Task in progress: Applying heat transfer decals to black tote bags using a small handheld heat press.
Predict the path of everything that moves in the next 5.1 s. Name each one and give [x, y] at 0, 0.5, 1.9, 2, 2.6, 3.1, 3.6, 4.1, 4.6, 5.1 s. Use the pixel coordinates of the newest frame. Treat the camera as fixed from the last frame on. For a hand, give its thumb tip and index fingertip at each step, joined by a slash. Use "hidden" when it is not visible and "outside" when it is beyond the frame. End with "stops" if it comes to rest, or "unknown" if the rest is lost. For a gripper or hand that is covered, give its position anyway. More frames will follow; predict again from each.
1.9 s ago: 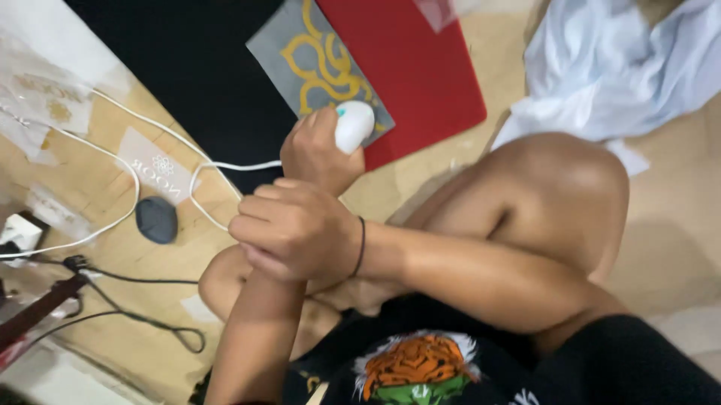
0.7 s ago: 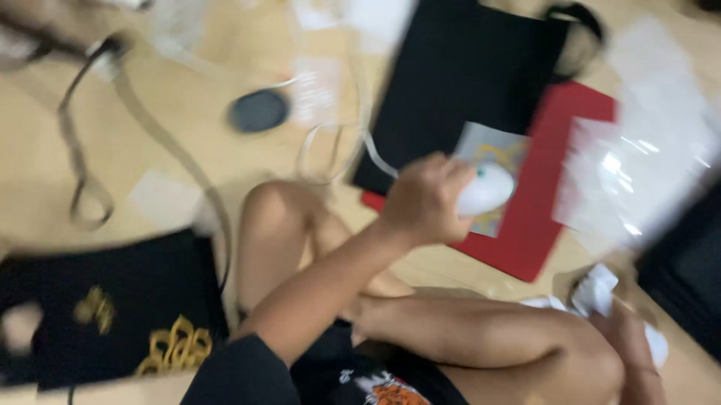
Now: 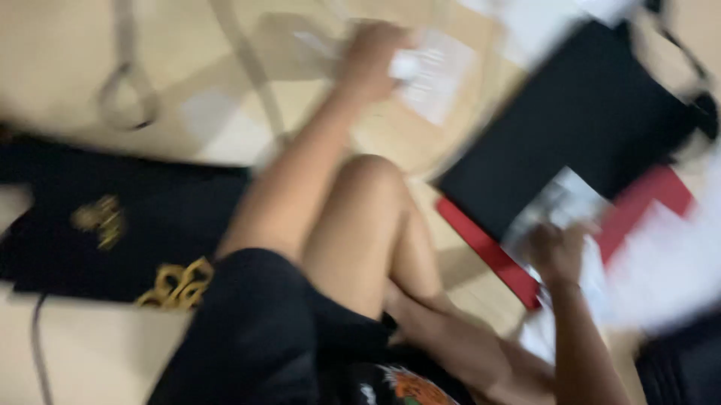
white and teal mini heat press: [401, 65] [390, 88] stops
white cloth: [569, 264] [590, 224] [609, 293] [574, 294] [599, 292] [578, 295] [579, 285] [571, 288] [587, 306] [591, 311]
left hand: [404, 78]/[412, 42] [180, 310]/[140, 311] [447, 235]/[447, 206] [493, 220]/[501, 193] [529, 228]/[536, 201] [526, 225]/[534, 200] [530, 223]/[538, 198] [529, 224]/[540, 195] [534, 226]/[544, 194] [531, 231]/[540, 196]
right hand: [538, 238]/[544, 244] [561, 222]/[593, 209] [531, 252]/[536, 241] [530, 271]/[535, 264] [544, 240]/[596, 223] [589, 229]/[595, 227] [585, 213]/[589, 221] [561, 223]/[562, 223] [521, 254]/[529, 259] [525, 273]/[531, 284]

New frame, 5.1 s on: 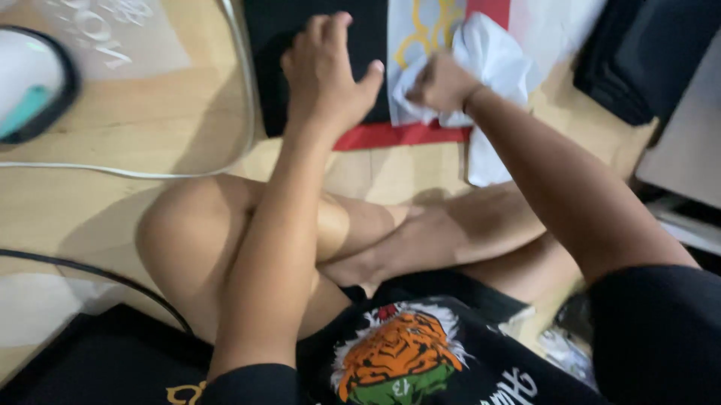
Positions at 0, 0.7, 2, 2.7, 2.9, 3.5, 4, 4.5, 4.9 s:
white cloth: [487, 79] [509, 86] [493, 128] [500, 114] [498, 99] [491, 40] [499, 50] [542, 78] [497, 99]
left hand: [377, 69]/[348, 20] [379, 73]/[358, 25] [383, 75]/[370, 28] [385, 65]/[371, 19] [388, 63]/[376, 18] [380, 53]/[364, 6] [382, 50]/[367, 4] [349, 95]/[366, 37] [382, 107]/[371, 17]
right hand: [412, 100]/[425, 105] [440, 100]/[455, 104] [413, 34]/[417, 33] [440, 30]/[432, 25] unknown

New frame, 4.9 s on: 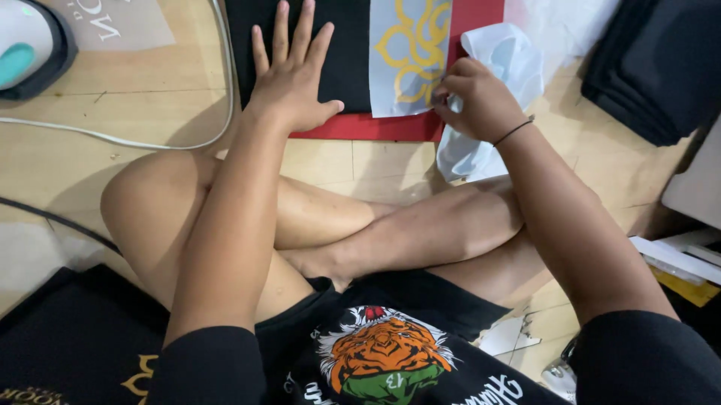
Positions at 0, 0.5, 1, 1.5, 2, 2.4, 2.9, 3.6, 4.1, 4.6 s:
translucent flower transfer film: [409, 51] [409, 51] [409, 51] [361, 16] [362, 20] [359, 21] [355, 20] [356, 43] [359, 52] [367, 57]
left hand: [341, 108]/[325, 25] [341, 110]/[327, 19] [352, 88]/[338, 20] [351, 90]/[340, 22] [351, 89]/[341, 21] [354, 87]/[343, 18] [354, 83]/[342, 13] [357, 82]/outside [359, 79]/[336, 9] [354, 67]/[344, 30]
right hand: [439, 104]/[441, 96] [446, 110]/[439, 91] outside outside outside [422, 6]/[420, 4] [424, 15]/[419, 13] [427, 73]/[421, 66] [427, 86]/[424, 81] [431, 99]/[427, 95]

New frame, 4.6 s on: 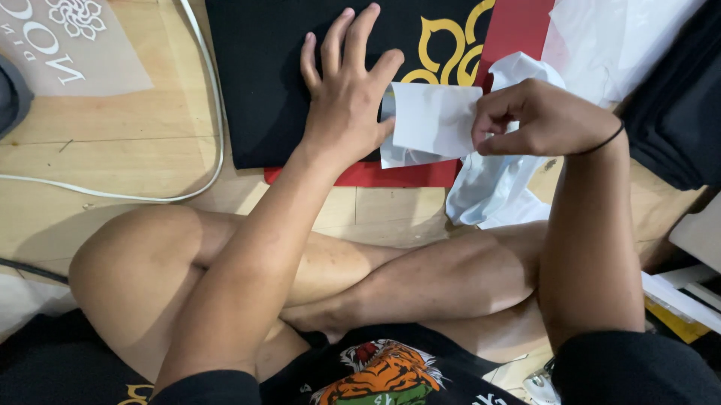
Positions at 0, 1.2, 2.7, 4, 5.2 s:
black tote bag with gold decals: [332, 45] [332, 45] [332, 45] hidden outside
translucent flower transfer film: [430, 121] [441, 124] [508, 100] [664, 71] [664, 71]
left hand: [397, 105]/[394, 66] [407, 119]/[399, 98] unknown
right hand: [484, 157]/[480, 152] [537, 126]/[521, 76] [609, 114]/[603, 102] [499, 63]/[502, 45] outside

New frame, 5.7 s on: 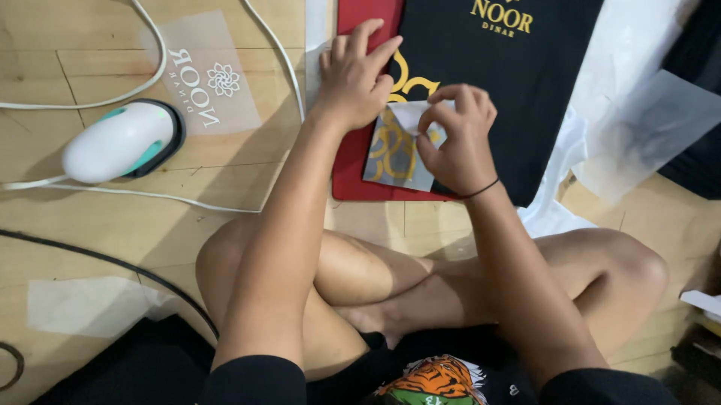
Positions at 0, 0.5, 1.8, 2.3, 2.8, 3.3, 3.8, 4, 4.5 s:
black tote bag with gold decals: [496, 73] [496, 73] [496, 73] [496, 73] [482, 64] [531, 135] outside outside outside
translucent flower transfer film: [406, 144] [413, 158] hidden [681, 211] [700, 291] stops
left hand: [382, 80]/[396, 39] [379, 82]/[392, 42] [397, 128]/[382, 84] [405, 141]/[374, 88] [384, 136]/[359, 84] [390, 144]/[376, 115] outside outside outside
right hand: [423, 138]/[425, 133] [422, 196]/[422, 194] unknown

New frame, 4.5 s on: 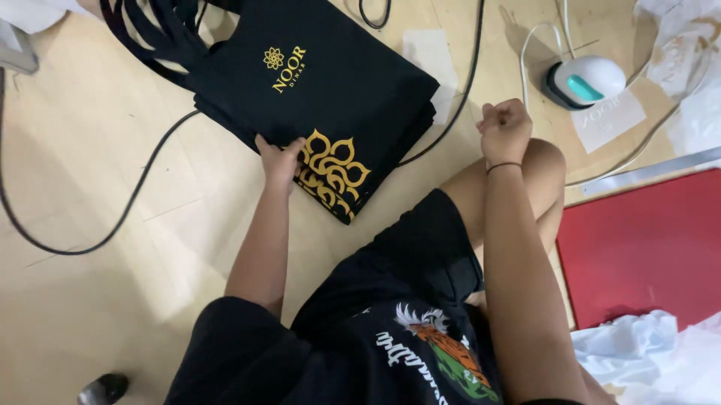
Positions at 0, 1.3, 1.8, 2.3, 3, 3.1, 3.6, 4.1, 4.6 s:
white cloth: [636, 358] [560, 386] [547, 384] [545, 403] [525, 391] [522, 392] outside outside hidden
left hand: [300, 138]/[260, 131] [428, 153]/[454, 134] [581, 292]/[621, 279] [526, 398]/outside [504, 396]/[493, 393] [503, 390]/[494, 387] outside [568, 370]/[568, 361] [650, 329]/[655, 315]
right hand: [483, 107]/[487, 115] outside outside outside outside outside outside outside outside

